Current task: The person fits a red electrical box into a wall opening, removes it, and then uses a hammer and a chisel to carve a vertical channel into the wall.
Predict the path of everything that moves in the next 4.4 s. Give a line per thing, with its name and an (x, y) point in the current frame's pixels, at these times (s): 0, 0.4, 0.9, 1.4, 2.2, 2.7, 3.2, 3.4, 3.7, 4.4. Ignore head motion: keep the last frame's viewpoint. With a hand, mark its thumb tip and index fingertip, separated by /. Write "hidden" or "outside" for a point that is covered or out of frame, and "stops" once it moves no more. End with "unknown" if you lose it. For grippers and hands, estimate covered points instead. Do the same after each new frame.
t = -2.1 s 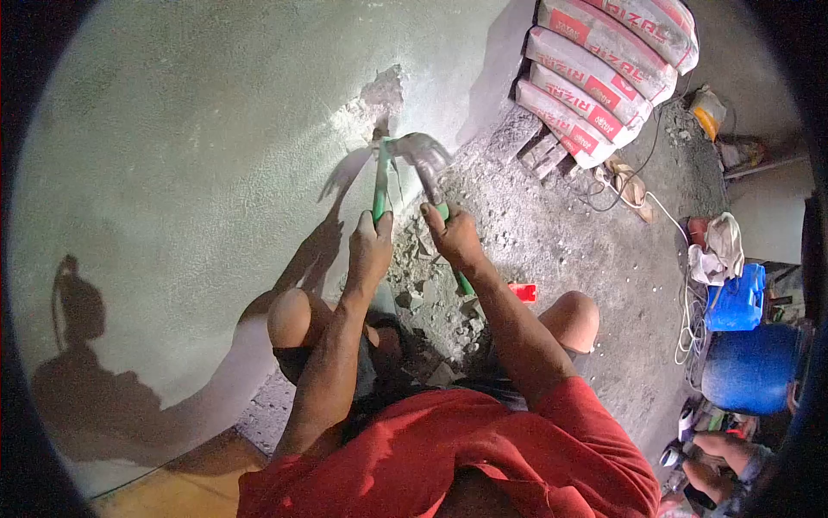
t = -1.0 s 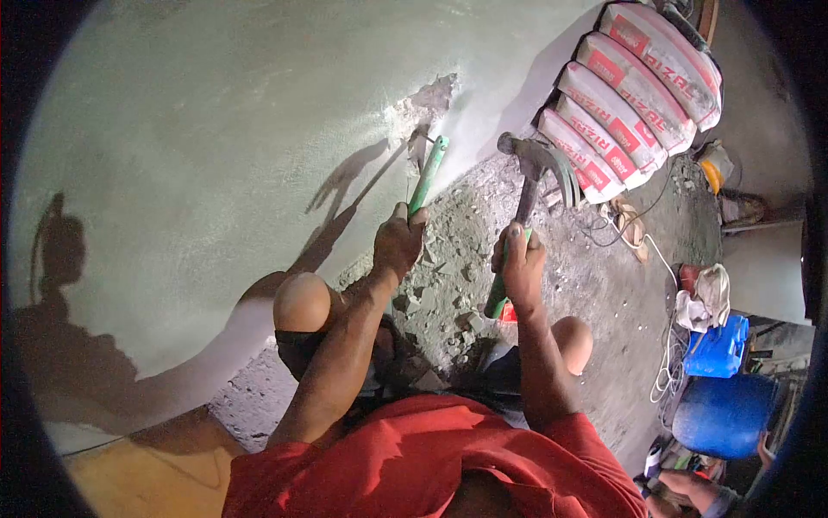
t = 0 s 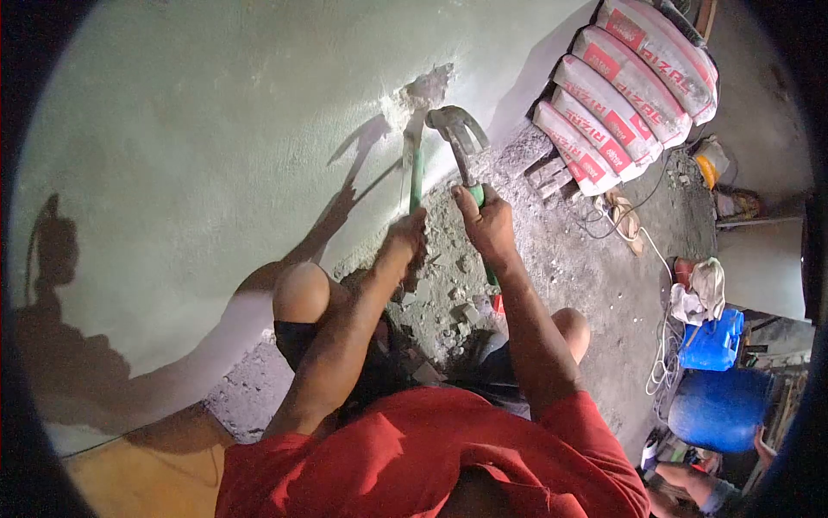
claw hammer with green handle: (471, 184) (503, 181) (510, 201) (467, 207) (506, 205) (532, 192) (478, 181) (498, 170) (543, 166) (491, 191)
green-handled chisel: (417, 184) (418, 177) (419, 188) (412, 190) (437, 185) (429, 163) (420, 157) (415, 145) (417, 171) (415, 170)
left hand: (424, 205)/(426, 222) (423, 198)/(414, 213) (423, 207)/(411, 218) (415, 207)/(405, 219) (437, 207)/(427, 219) (432, 187)/(421, 202) (420, 177)/(409, 191) (422, 173)/(412, 190) (425, 202)/(412, 216) (413, 195)/(400, 209)
right hand: (460, 186)/(469, 193) (493, 186)/(490, 202) (500, 204)/(497, 222) (460, 207)/(461, 220) (512, 209)/(493, 227) (531, 200)/(516, 214) (478, 181)/(477, 191) (486, 178)/(483, 190) (537, 176)/(518, 193) (481, 203)/(480, 212)

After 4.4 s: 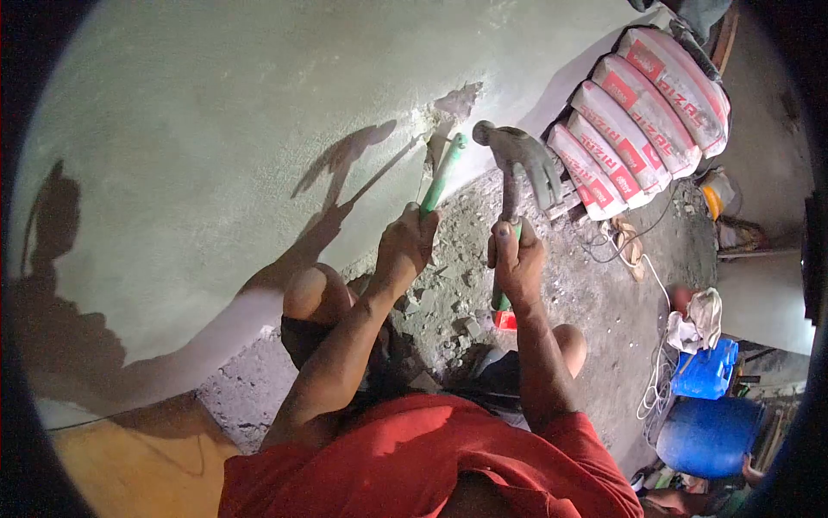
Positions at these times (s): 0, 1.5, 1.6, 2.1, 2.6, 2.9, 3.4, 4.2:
claw hammer with green handle: (511, 210) (487, 194) (505, 192) (463, 225) (514, 264) (512, 272) (531, 235) (505, 166)
green-handled chisel: (439, 183) (430, 176) (432, 172) (435, 222) (441, 226) (443, 198) (442, 171) (429, 147)
left hand: (435, 207)/(420, 219) (434, 200)/(422, 212) (434, 202)/(422, 215) (431, 242)/(421, 243) (438, 247)/(416, 244) (442, 222)/(424, 228) (443, 197)/(425, 208) (431, 171)/(423, 193)
right hand: (501, 220)/(498, 229) (490, 198)/(492, 212) (494, 196)/(497, 211) (461, 232)/(476, 243) (513, 266)/(503, 282) (512, 275)/(501, 291) (526, 244)/(517, 256) (501, 172)/(509, 182)

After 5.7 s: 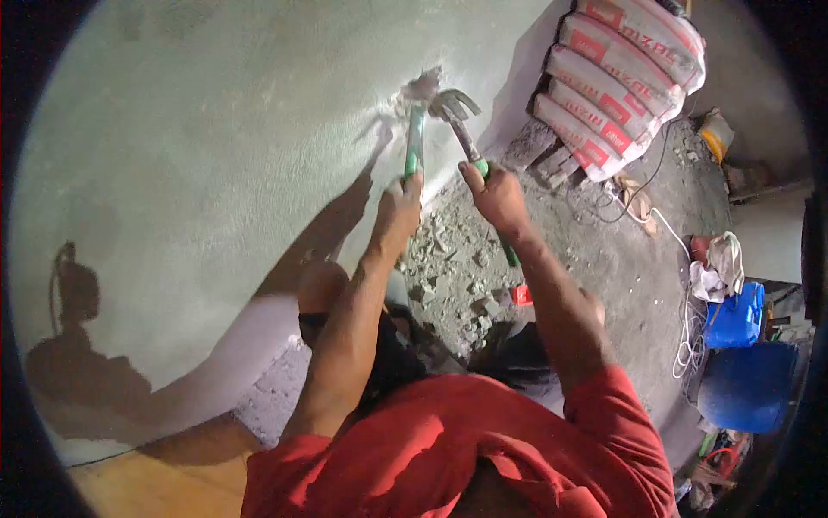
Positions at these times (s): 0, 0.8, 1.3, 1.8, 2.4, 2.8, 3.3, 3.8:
claw hammer with green handle: (475, 158) (517, 157) (534, 127) (533, 113) (508, 247) (516, 246) (523, 201) (515, 190)
green-handled chisel: (414, 149) (419, 155) (413, 145) (408, 144) (442, 223) (421, 173) (414, 174) (407, 167)
left hand: (418, 173)/(422, 197) (421, 176)/(410, 191) (416, 166)/(409, 183) (412, 166)/(411, 189) (438, 243)/(424, 250) (428, 201)/(411, 210) (416, 199)/(396, 208) (410, 188)/(392, 209)
right hand: (470, 160)/(484, 168) (501, 164)/(502, 184) (510, 134)/(504, 155) (502, 125)/(501, 145) (503, 248)/(502, 267) (512, 243)/(503, 259) (511, 205)/(502, 218) (492, 191)/(490, 190)

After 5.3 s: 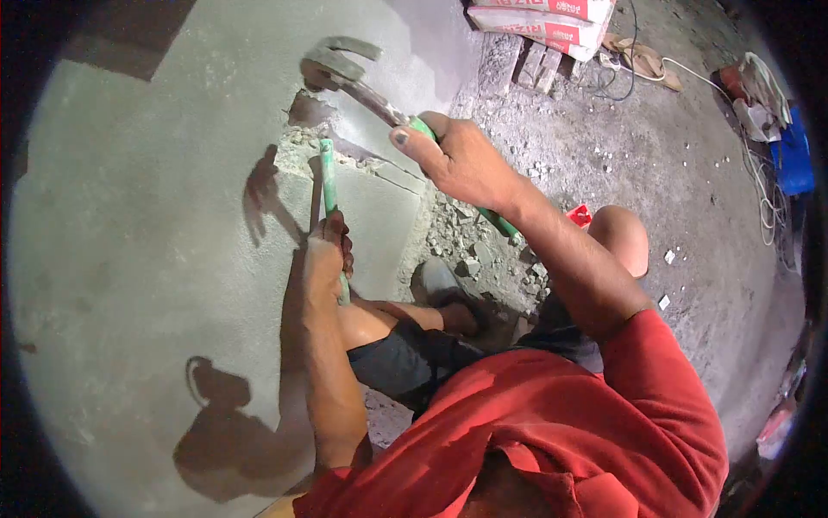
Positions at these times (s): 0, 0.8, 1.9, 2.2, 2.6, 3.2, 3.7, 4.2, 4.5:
claw hammer with green handle: (411, 126) (417, 154) (379, 151) (376, 84) (353, 107) (499, 149) (515, 188) (436, 168) (398, 173)
green-handled chisel: (330, 188) (416, 238) (315, 168) (313, 159) (317, 174) (406, 211) (385, 204) (346, 192) (343, 190)
left hand: (336, 208)/(344, 228) (401, 253)/(395, 254) (307, 186)/(299, 204) (302, 181)/(293, 200) (314, 193)/(305, 209) (397, 236)/(385, 241) (391, 236)/(381, 235) (355, 219)/(358, 227) (358, 208)/(362, 226)
right hand: (399, 135)/(423, 149) (413, 173)/(438, 172) (372, 159)/(403, 164) (358, 89)/(379, 107) (343, 124)/(378, 126) (492, 151)/(502, 175) (507, 203)/(512, 206) (426, 181)/(444, 192) (388, 186)/(408, 182)

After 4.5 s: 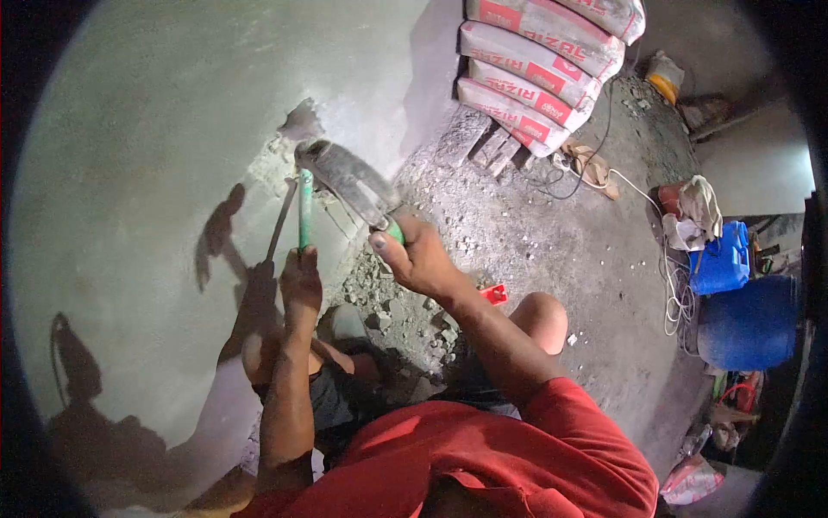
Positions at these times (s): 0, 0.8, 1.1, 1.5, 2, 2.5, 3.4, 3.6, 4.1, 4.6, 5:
claw hammer with green handle: (384, 224) (458, 253) (467, 237) (455, 232) (409, 196) (351, 199) (440, 241) (429, 239) (411, 221) (396, 214) (393, 219)
green-handled chisel: (305, 218) (346, 252) (325, 224) (326, 224) (299, 213) (295, 220) (328, 222) (328, 222) (335, 226) (334, 221) (326, 223)
left hand: (317, 242)/(311, 260) (352, 275)/(345, 289) (337, 254)/(333, 267) (337, 253)/(331, 261) (305, 240)/(310, 257) (302, 240)/(307, 257) (330, 245)/(324, 257) (329, 245)/(323, 259) (334, 248)/(326, 259) (337, 242)/(328, 251) (326, 237)/(319, 249)
right hand: (374, 235)/(386, 235) (443, 252)/(444, 263) (453, 238)/(455, 249) (443, 237)/(444, 248) (407, 204)/(408, 208) (355, 218)/(374, 209) (437, 245)/(440, 264) (426, 248)/(428, 264) (408, 228)/(406, 244) (388, 217)/(390, 234) (379, 227)/(392, 233)

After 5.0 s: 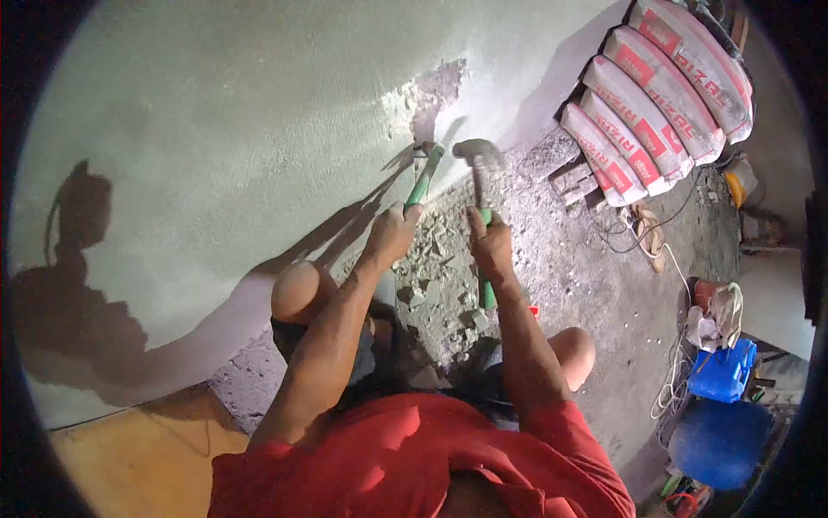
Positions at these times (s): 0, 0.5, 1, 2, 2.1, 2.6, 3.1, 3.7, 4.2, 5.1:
claw hammer with green handle: (484, 207) (491, 204) (490, 205) (518, 226) (518, 229) (519, 212) (497, 182) (556, 201) (537, 188) (582, 159)
green-handled chisel: (422, 184) (421, 184) (420, 186) (441, 193) (435, 192) (414, 191) (419, 194) (448, 199) (427, 161) (430, 162)
left hand: (418, 197)/(402, 206) (420, 200)/(407, 208) (418, 200)/(410, 213) (433, 218)/(423, 219) (426, 217)/(415, 219) (413, 212)/(411, 223) (422, 216)/(416, 223) (434, 218)/(418, 223) (419, 168)/(393, 173) (422, 175)/(396, 173)
right hand: (470, 209)/(476, 219) (478, 203)/(482, 220) (475, 213)/(483, 223) (508, 234)/(502, 237) (509, 242)/(504, 245) (504, 226)/(505, 228) (475, 201)/(488, 202) (545, 204)/(540, 220) (524, 192)/(516, 199) (579, 162)/(559, 177)

